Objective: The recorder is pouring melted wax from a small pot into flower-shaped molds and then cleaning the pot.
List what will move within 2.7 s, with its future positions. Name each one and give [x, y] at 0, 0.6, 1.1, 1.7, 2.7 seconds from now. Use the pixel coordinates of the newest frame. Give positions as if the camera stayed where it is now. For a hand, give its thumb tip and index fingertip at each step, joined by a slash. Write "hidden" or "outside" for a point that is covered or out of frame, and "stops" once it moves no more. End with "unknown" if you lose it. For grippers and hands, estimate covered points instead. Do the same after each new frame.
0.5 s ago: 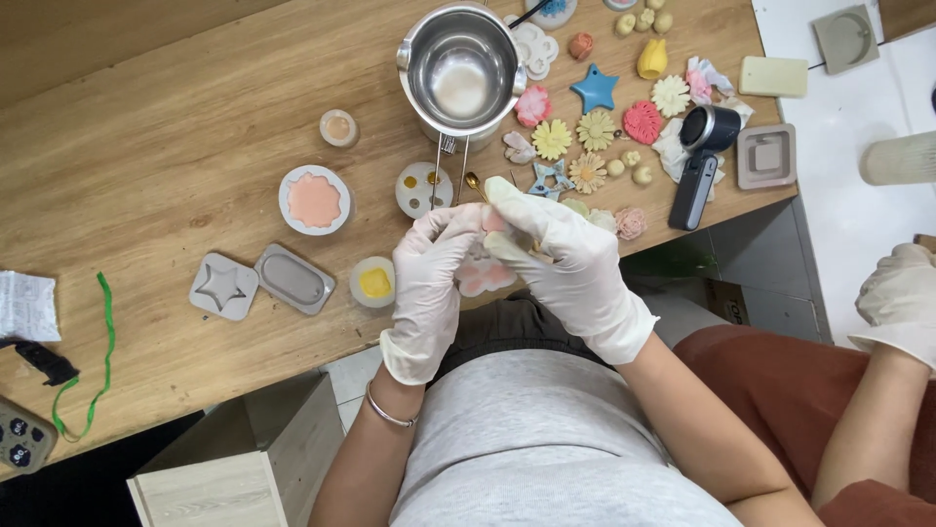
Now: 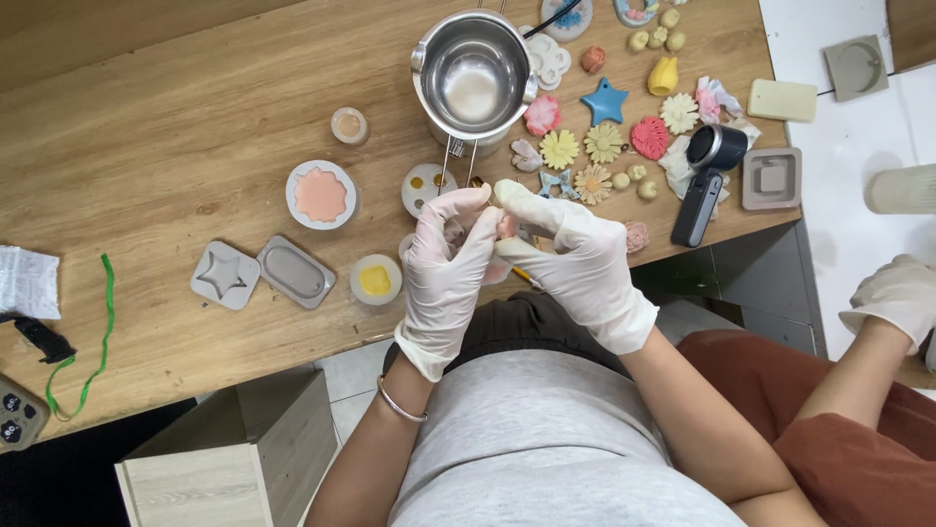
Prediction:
white silicone multi-flower mold: [490, 256] [497, 253] [433, 270] [507, 216] [528, 219]
small pink wax flower: [506, 225] [550, 199] [490, 221] hidden hidden
left hand: [494, 221]/[484, 197] [477, 210]/[464, 197] [413, 262]/[419, 231] [485, 215]/[487, 188] [514, 232]/[520, 242]
right hand: [500, 247]/[510, 186] [560, 198]/[539, 193] [505, 213]/[507, 217] [544, 212]/[531, 206] [560, 211]/[551, 219]

